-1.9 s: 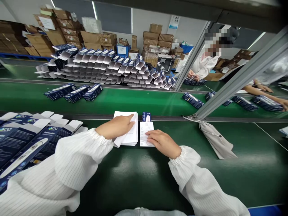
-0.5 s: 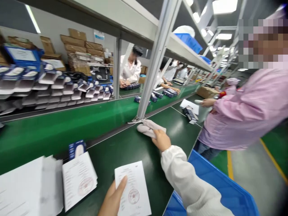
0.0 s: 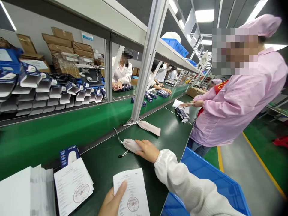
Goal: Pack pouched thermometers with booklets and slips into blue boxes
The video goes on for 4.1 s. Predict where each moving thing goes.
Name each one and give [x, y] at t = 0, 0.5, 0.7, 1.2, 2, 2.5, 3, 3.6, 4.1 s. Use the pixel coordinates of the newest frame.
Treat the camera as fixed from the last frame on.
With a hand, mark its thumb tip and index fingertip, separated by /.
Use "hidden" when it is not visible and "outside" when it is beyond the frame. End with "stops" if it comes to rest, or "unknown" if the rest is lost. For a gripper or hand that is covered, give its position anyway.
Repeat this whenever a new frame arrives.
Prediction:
white instruction booklet: [131, 195] [146, 193] [129, 189] [99, 179] outside outside [91, 206] [82, 202] hidden
red-stamped paper slip: [132, 195] [144, 189] [130, 185] hidden hidden hidden hidden hidden hidden
thermometer in grey drawstring pouch: [133, 145] [152, 149] [153, 145] [108, 169] hidden outside [85, 184] [84, 181] outside
left hand: [128, 179]/[128, 177] [140, 173]/[141, 165] [129, 171]/[132, 168] [95, 168]/[104, 155] unknown
right hand: [139, 150]/[136, 140] [167, 148]/[153, 143] [157, 159]/[148, 146] [111, 177]/[111, 154] outside unknown

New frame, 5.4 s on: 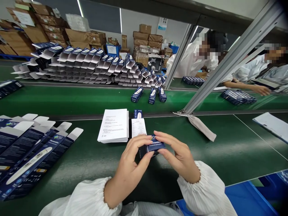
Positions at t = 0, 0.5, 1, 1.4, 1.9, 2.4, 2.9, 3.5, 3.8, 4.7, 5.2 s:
blue thermometer box: [152, 147] [152, 145] [165, 105] [164, 93] stops
white instruction booklet: [114, 124] [114, 124] [114, 124] [111, 122] [109, 124] [126, 170] [168, 153] [169, 153] [173, 157] [154, 137] [143, 139]
red-stamped paper slip: [139, 127] [139, 127] [139, 127] [139, 127] [132, 131] [132, 130] [170, 138] [173, 147] [176, 151] [153, 135] [142, 123]
thermometer in grey drawstring pouch: [202, 128] [202, 128] [202, 128] [202, 128] [202, 128] [202, 128] [202, 128] [178, 130] [176, 138] [181, 124] [142, 134]
left hand: [149, 152]/[153, 144] [149, 154]/[151, 145] [131, 132]/[127, 118] [116, 140]/[126, 130] [124, 120]/[128, 116] [132, 155]/[139, 150] [161, 137]/[164, 138] [165, 145]/[165, 143] [168, 147]/[171, 147] [153, 126]/[155, 123] [147, 134]/[142, 120]
right hand: [159, 149]/[156, 139] [160, 154]/[157, 151] [178, 110]/[176, 109] [147, 108]/[146, 108] [140, 145]/[138, 136] [140, 133]/[139, 136] [162, 151]/[162, 156] [186, 138]/[184, 128] [186, 144]/[181, 134] [170, 129]/[172, 120] [148, 143]/[152, 124]

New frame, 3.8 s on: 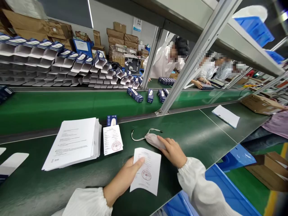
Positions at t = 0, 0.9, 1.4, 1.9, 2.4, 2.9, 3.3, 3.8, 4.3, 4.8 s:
white instruction booklet: [146, 172] [114, 162] [91, 175] hidden outside [89, 178] hidden hidden hidden hidden
red-stamped paper slip: [147, 169] [117, 158] [99, 147] hidden hidden hidden hidden hidden hidden hidden
thermometer in grey drawstring pouch: [155, 142] [152, 133] [108, 154] [38, 177] [84, 153] [133, 118] [102, 142] [89, 177] [100, 169] hidden
blue thermometer box: hidden hidden outside outside outside [107, 159] [109, 168] [95, 175] [106, 169] [101, 180]
left hand: [145, 157]/[149, 155] [124, 139]/[128, 133] [115, 151]/[111, 132] [22, 212]/[19, 161] outside [96, 180]/[83, 154] [108, 173]/[95, 153] [103, 181]/[97, 155] [96, 177]/[96, 153] [97, 187]/[100, 176]
right hand: [164, 147]/[159, 137] [142, 140]/[145, 127] [118, 161]/[122, 136] [59, 204]/[63, 182] [70, 182]/[85, 158] [124, 144]/[126, 133] [99, 165]/[106, 147] [98, 172]/[95, 174] [108, 165]/[104, 152] [102, 196]/[96, 170]

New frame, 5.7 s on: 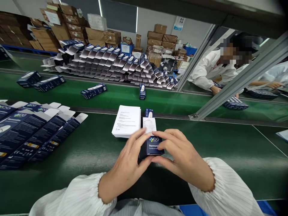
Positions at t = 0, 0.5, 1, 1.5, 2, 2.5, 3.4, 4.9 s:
blue thermometer box: [154, 146] [181, 106] [185, 92] stops
white instruction booklet: [127, 120] [127, 120] [127, 120] [127, 120] [127, 120] [126, 122] [154, 145] [162, 138]
red-stamped paper slip: [149, 124] [149, 124] [149, 124] [149, 124] [149, 124] [148, 127] [170, 117] [170, 134]
left hand: [149, 157]/[151, 139] [143, 132]/[140, 118] [139, 134]/[137, 119] [137, 139]/[137, 123] [140, 139]/[137, 125] [135, 121]/[134, 114] [148, 133]/[152, 128] [164, 137]/[169, 131]
right hand: [152, 159]/[155, 152] [196, 112]/[192, 113] [171, 109]/[170, 108] [167, 122]/[166, 123] [169, 123]/[166, 123] [149, 142]/[147, 133] [175, 125]/[174, 125] [178, 133]/[177, 126]

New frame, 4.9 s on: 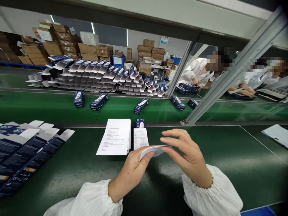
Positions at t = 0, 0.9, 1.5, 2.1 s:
white instruction booklet: [152, 152] [152, 146] [153, 148] [151, 144]
red-stamped paper slip: [154, 151] [155, 145] [156, 147] [153, 145]
left hand: [154, 150]/[160, 143] [155, 146]/[162, 139] [157, 146]/[162, 139] [153, 144]/[160, 137]
right hand: [167, 146]/[165, 138] [168, 138]/[162, 134] [166, 139]/[161, 138] [165, 139]/[161, 138]

